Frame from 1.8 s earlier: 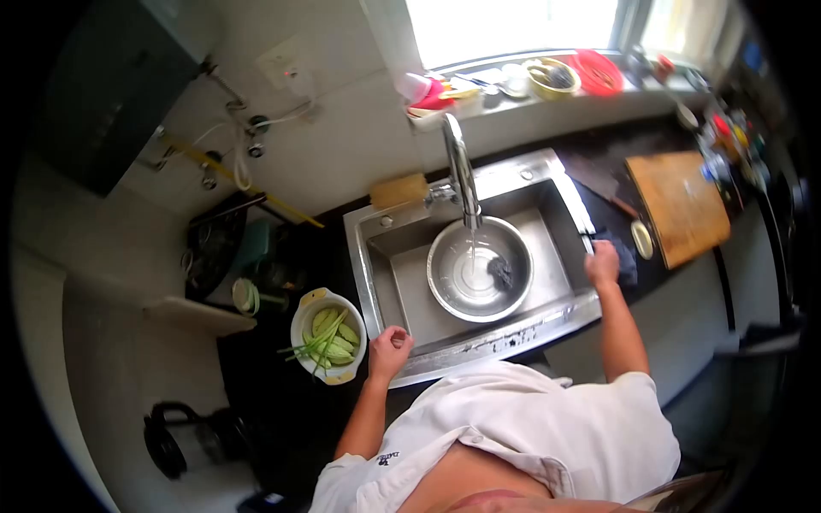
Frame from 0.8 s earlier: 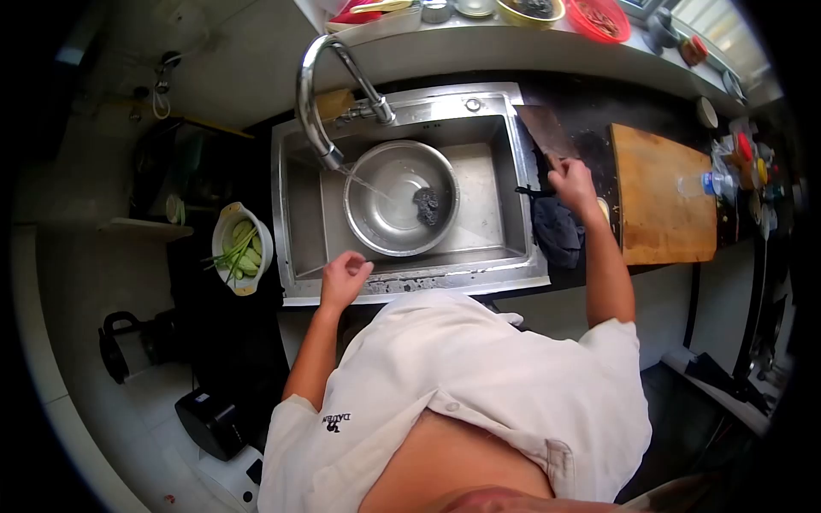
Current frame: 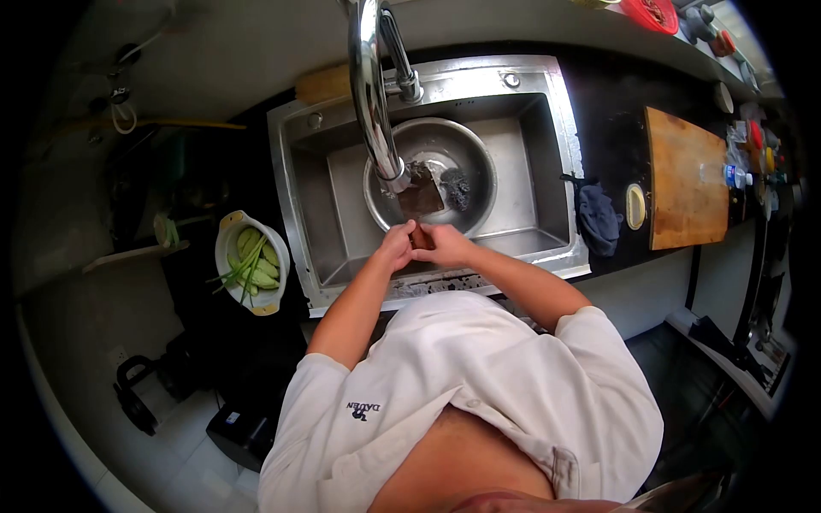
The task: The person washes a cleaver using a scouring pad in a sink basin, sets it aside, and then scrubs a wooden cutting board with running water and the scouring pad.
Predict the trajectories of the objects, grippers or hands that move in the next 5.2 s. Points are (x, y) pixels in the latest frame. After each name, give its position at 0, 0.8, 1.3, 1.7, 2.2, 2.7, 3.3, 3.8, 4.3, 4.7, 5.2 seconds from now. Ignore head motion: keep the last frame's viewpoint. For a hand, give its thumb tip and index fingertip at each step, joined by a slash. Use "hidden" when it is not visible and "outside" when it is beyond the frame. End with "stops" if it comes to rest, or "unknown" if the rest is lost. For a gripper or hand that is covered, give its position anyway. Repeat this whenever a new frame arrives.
cleaver with wooden handle: (419, 194) (406, 183) (418, 171) (413, 177) (411, 181) (424, 164) (435, 165) (422, 176) (423, 173) (431, 168) (435, 167)
steel wool scouring pad: (455, 187) (423, 173) (401, 196) (429, 187) (428, 184) (446, 162) (405, 189) (429, 165) (436, 172) (425, 206) (416, 191)
left hand: (411, 219)/(423, 225) (386, 221)/(378, 228) (387, 219)/(377, 228) (387, 220)/(377, 229) (388, 217)/(378, 227) (391, 204)/(377, 202) (406, 234)/(395, 226) (390, 232)/(389, 227) (391, 235)/(389, 229) (397, 231)/(391, 226) (402, 236)/(398, 230)
right hand: (418, 250)/(424, 237) (406, 201)/(404, 187) (400, 204)/(392, 199) (415, 203)/(416, 202) (413, 214)/(408, 211) (447, 167)/(447, 158) (406, 203)/(397, 189) (414, 183)/(406, 173) (430, 188)/(427, 176) (425, 215)/(423, 204) (420, 202)/(417, 199)

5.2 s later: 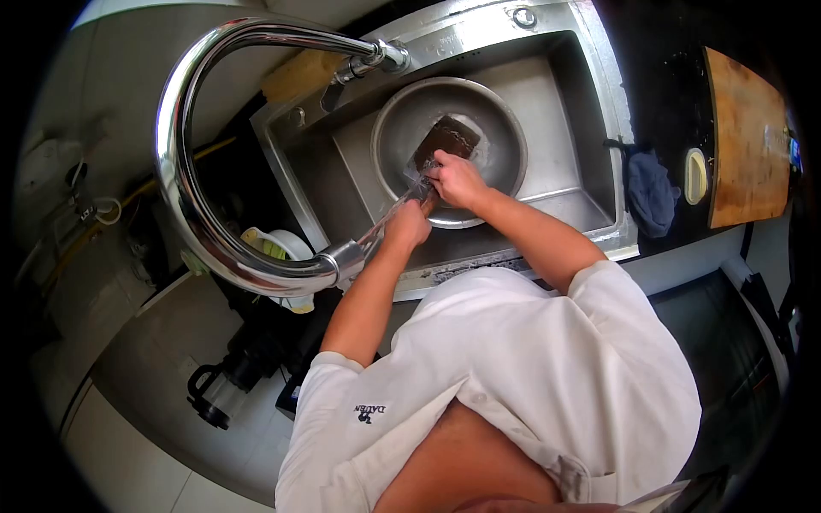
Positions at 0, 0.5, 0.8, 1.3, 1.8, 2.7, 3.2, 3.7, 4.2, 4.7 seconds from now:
cleaver with wooden handle: (444, 146) (439, 143) (442, 139) (445, 138) (441, 175) (330, 262) (184, 310) (113, 314) (105, 262) (115, 239)
steel wool scouring pad: (430, 171) (450, 142) (471, 155) (492, 161) (510, 185) (569, 186) (509, 200) (531, 211) (535, 228) (530, 225)
left hand: (422, 222)/(419, 213) (417, 213)/(408, 202) (427, 184)/(419, 173) (436, 178)/(429, 172) (430, 225)/(408, 224) (335, 346)/(326, 337) (253, 375)/(254, 371) (138, 336)/(142, 333) (100, 257)/(105, 257) (103, 227)/(107, 226)
right hand: (435, 184)/(432, 179) (457, 153)/(455, 140) (473, 164)/(474, 147) (488, 171)/(490, 152) (504, 188)/(507, 165) (565, 185)/(569, 161) (501, 202)/(512, 176) (521, 211)/(534, 189) (523, 233)/(537, 212) (519, 230)/(532, 209)

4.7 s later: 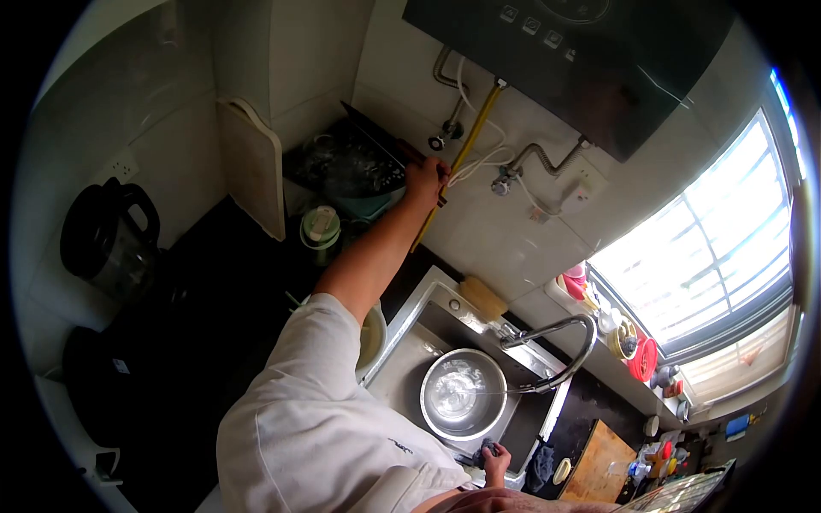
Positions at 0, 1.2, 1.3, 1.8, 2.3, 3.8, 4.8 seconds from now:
cleaver with wooden handle: (375, 131) (394, 158) (394, 158) (394, 158) (394, 158) hidden hidden
steel wool scouring pad: (488, 450) (488, 447) (487, 447) (484, 428) (503, 436) (566, 445) (566, 445)
plastic water bottle: (634, 471) (634, 471) (634, 471) (634, 471) (634, 471) (634, 471) (649, 443)
left hand: (437, 156)/(442, 166) (419, 181)/(424, 203) (432, 209)/(430, 228) (440, 404)/(431, 397) (449, 444)/(439, 436) (527, 476)/(522, 470) (536, 499)/(530, 497)
right hand: (483, 449)/(492, 444) (485, 446)/(495, 440) (488, 444)/(497, 438) (486, 429)/(495, 422) (511, 440)/(519, 432) (605, 462)/(605, 462) (639, 440)/(645, 441)

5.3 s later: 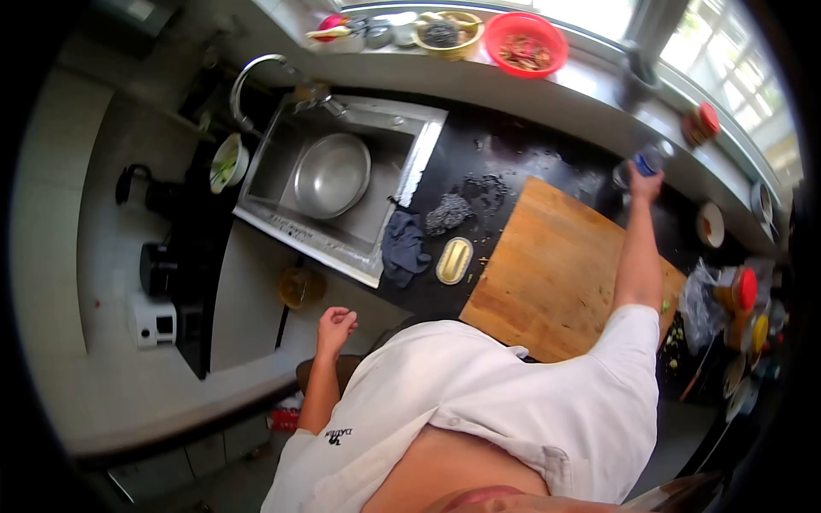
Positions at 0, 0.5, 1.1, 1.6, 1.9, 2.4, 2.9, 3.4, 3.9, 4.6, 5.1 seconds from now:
wooden cutting board: (564, 273) (564, 273) (564, 273) (589, 298) (592, 306) (622, 327) (631, 267) (608, 277) (371, 226) (290, 198) (295, 197)
left hand: (353, 314)/(349, 312) (367, 280)/(365, 276) (451, 304)/(451, 293) (492, 310)/(472, 298) (492, 292)/(482, 284) (491, 247)/(476, 271) (521, 164)/(545, 178) (317, 249)/(360, 260) (238, 229)/(250, 216) (210, 205)/(219, 196) (215, 196)/(224, 183)
right hand: (629, 161)/(655, 167) (614, 283)/(630, 283) (604, 395)/(614, 402) (635, 376)/(633, 386) (647, 383)/(635, 389) (720, 397)/(705, 403) (751, 348)/(749, 330) unknown

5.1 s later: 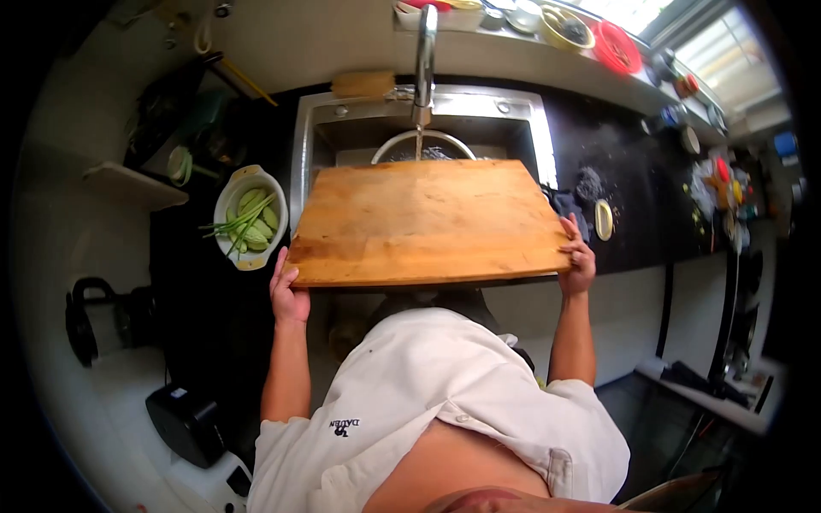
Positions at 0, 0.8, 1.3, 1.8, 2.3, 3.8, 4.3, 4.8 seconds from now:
steel wool scouring pad: (589, 183) (589, 183) (589, 183) (568, 135) (361, 179) (365, 144) (334, 142) (409, 139)
wooden cutting board: (426, 222) (425, 197) (428, 200) stops
left hand: (296, 271)/(288, 245) (320, 244)/(319, 247) (327, 256)/(318, 260) (341, 245)/(322, 231) (343, 243)/(323, 219) (347, 224)/(329, 199) stops
right hand: (577, 257)/(562, 252) (532, 244)/(542, 222) (559, 220)/(564, 209) (567, 142)/(570, 126) (368, 193)/(364, 182) (362, 159)/(359, 147) (335, 158)/(330, 146) (433, 150)/(433, 136)

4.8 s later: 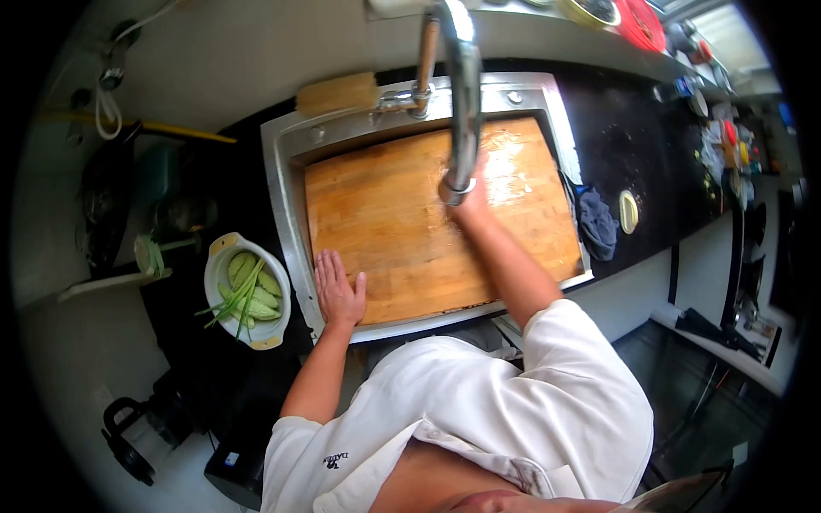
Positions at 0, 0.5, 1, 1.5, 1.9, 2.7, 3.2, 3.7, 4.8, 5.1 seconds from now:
steel wool scouring pad: (408, 155) (510, 145) (493, 148) (438, 206) (433, 184) (393, 231) (406, 240) (496, 226) (569, 233) (553, 221)
right hand: (444, 173)/(441, 155) (511, 163)/(503, 143) (492, 160)/(484, 145) (443, 228)/(431, 214) (425, 201)/(426, 182) (405, 251)/(388, 240) (407, 259)/(403, 243) (482, 245)/(481, 231) (556, 251)/(555, 238) (539, 232)/(542, 216)

